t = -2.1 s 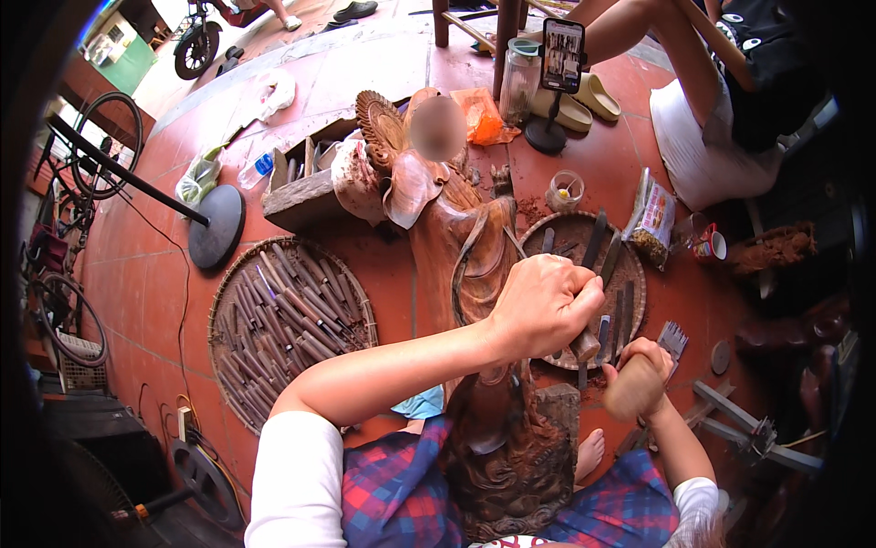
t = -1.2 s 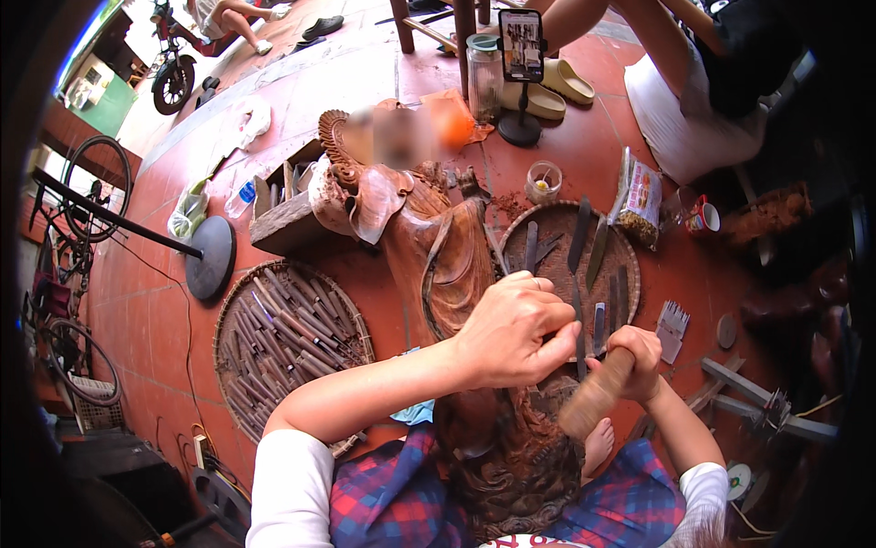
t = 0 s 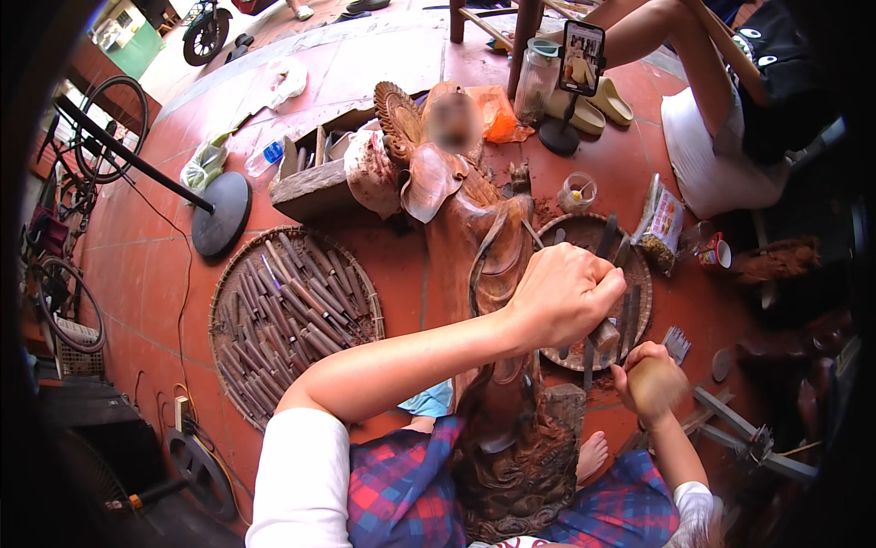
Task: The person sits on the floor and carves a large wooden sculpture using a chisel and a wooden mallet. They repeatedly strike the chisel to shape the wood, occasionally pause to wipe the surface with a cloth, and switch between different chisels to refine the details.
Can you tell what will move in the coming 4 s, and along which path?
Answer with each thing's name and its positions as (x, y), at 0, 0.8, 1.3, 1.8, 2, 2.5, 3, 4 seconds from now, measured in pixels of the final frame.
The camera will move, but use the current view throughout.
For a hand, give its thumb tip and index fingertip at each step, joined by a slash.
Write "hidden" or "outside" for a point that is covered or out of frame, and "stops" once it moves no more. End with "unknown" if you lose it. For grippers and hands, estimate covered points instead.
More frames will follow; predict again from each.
wooden mallet: (654, 385) (653, 363) (576, 392) (556, 388) (558, 388) (592, 348) (588, 341) hidden
wooden-handled chisel: (600, 329) (549, 406) (512, 452) (559, 478) (567, 453) (563, 135) (509, 128) (520, 162)
left hand: (616, 276)/(581, 291) (607, 452)/(571, 421) (514, 478)/(510, 440) (548, 495)/(563, 463) (564, 474)/(575, 435) (585, 55)/(587, 78) (535, 58)/(550, 80) (556, 59)/(566, 95)
right hand: (610, 367)/(637, 355) (608, 374)/(624, 360) (574, 420)/(587, 386) (571, 421)/(575, 389) (576, 415)/(583, 390) (591, 392)/(607, 368) (595, 383)/(612, 359) (671, 262)/(670, 216)

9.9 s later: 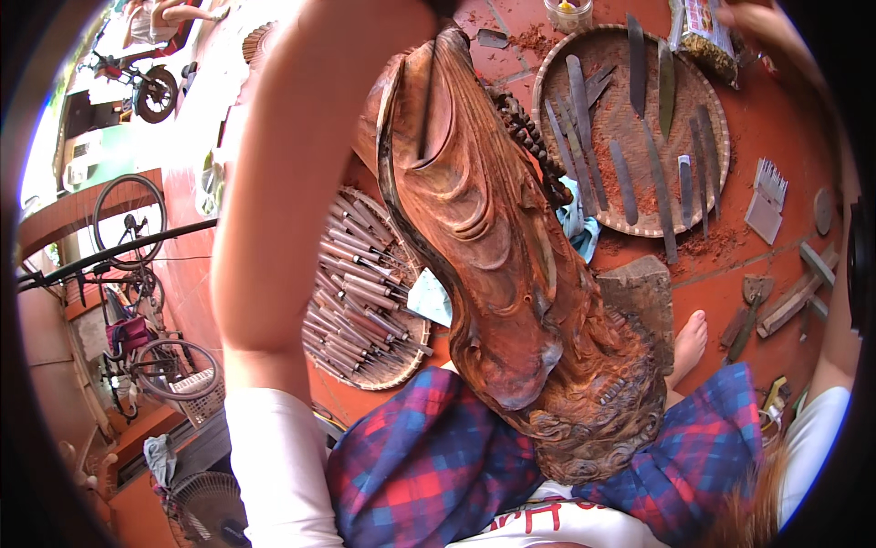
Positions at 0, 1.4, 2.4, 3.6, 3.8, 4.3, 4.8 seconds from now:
short shiny scraper blade: (686, 189) (686, 189) (686, 189) (660, 172) (658, 172) (683, 195) (676, 184)
left hand: outside (312, 310)/(291, 312) (482, 290)/(468, 277) (474, 307)/(464, 274) (474, 305)/(460, 282) (474, 304)/(460, 282) (460, 299)/(453, 291)
right hand: (686, 23)/outside (684, 300)/(691, 299) (685, 296)/(692, 294) (661, 196)/(675, 191) (665, 191)/(674, 191) (675, 175)/(679, 191) (672, 197)/(687, 204)

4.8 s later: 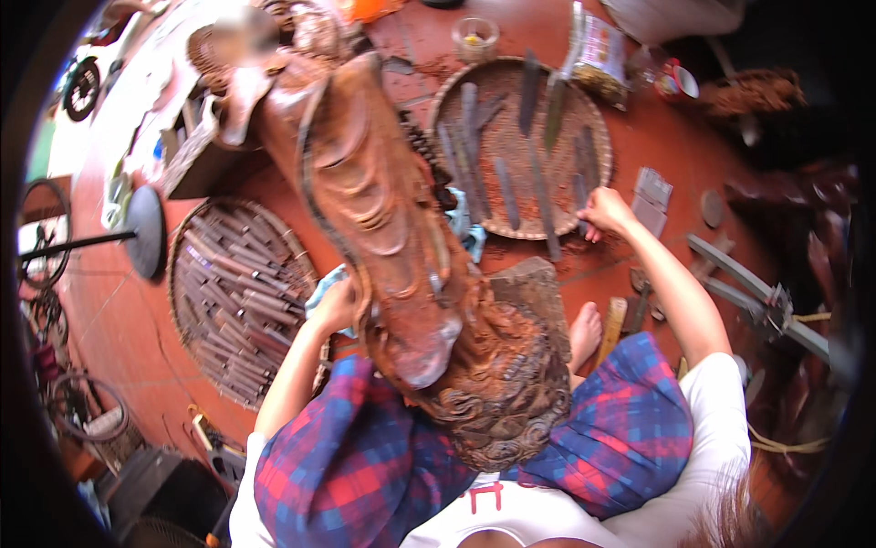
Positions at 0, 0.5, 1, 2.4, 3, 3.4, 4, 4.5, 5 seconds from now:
flat round-ended scraper blade: (508, 193) (508, 193) (512, 181) (354, 154) (346, 148) (349, 151) (348, 173) (354, 205) (381, 177)
left hand: (370, 300)/(362, 293) (374, 301)/(367, 288) (390, 300)/(370, 286) (539, 313)/(517, 177) (539, 275)/(481, 130) (542, 280)/(472, 126) (552, 351)/(539, 197) (549, 337)/(513, 194) (537, 312)/(499, 179)
right hand: (577, 213)/(591, 220) (502, 207)/(517, 199) (520, 196)/(512, 174) (396, 171)/(403, 161) (408, 164)/(407, 141) (419, 161)/(414, 137) (436, 140)/(425, 130) (403, 195)/(413, 142) (423, 155)/(436, 120)

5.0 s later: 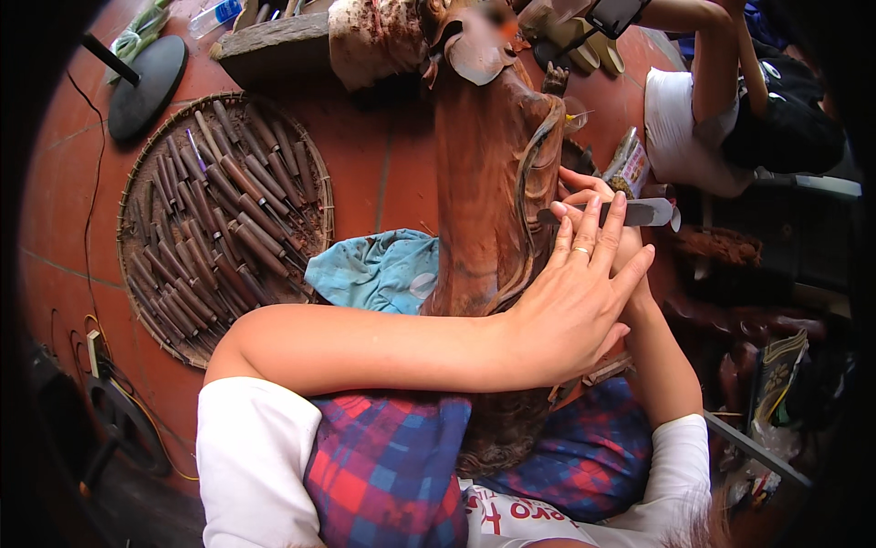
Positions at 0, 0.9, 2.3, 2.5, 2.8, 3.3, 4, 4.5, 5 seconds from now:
left hand: (625, 329)/(649, 248) (627, 314)/(650, 232) (630, 322)/(647, 217) (632, 330)/(650, 227) (636, 319)/(649, 217) (636, 315)/(652, 219) (632, 318)/(650, 222) (628, 326)/(651, 238) (626, 331)/(648, 245)
right hand: (567, 198)/(569, 176) (578, 184)/(571, 171) (570, 191)/(567, 174) (573, 195)/(570, 176) (569, 195)/(570, 173) (573, 194)/(568, 172) (570, 197)/(571, 175) (565, 200)/(564, 179) (559, 205)/(564, 176)

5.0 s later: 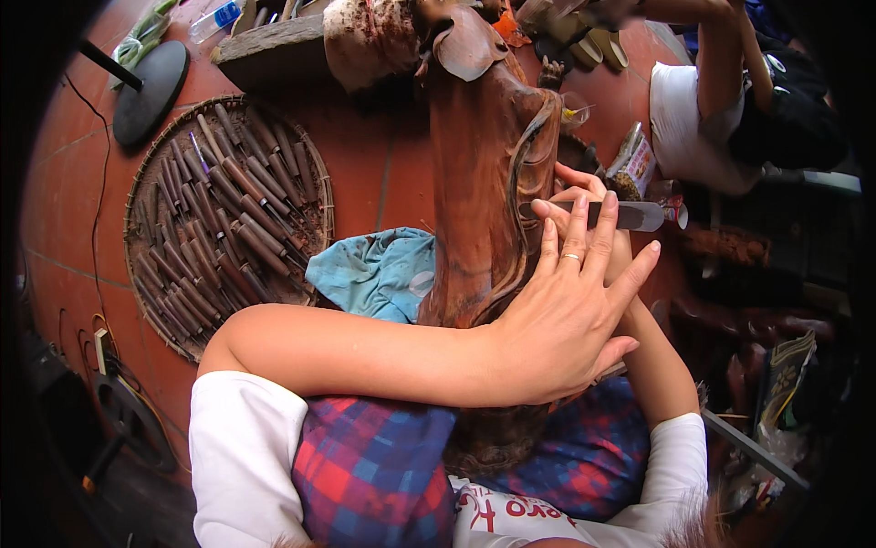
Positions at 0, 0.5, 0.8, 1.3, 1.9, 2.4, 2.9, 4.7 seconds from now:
flat round-ended scraper blade: (600, 214) (611, 213) (609, 214) (602, 209) (607, 191) (610, 216) (611, 207) (637, 313)
left hand: (624, 333)/(647, 243) (628, 330)/(649, 243) (626, 332)/(647, 243) (625, 330)/(646, 243) (634, 314)/(632, 199) (632, 333)/(639, 219) (632, 329)/(646, 218) (515, 285)/(550, 262)
right hand: (555, 202)/(562, 171) (556, 211)/(562, 176) (556, 203)/(559, 173) (562, 203)/(554, 186) (569, 184)/(560, 166) (571, 204)/(566, 167) (567, 207)/(558, 195) (624, 294)/(610, 300)

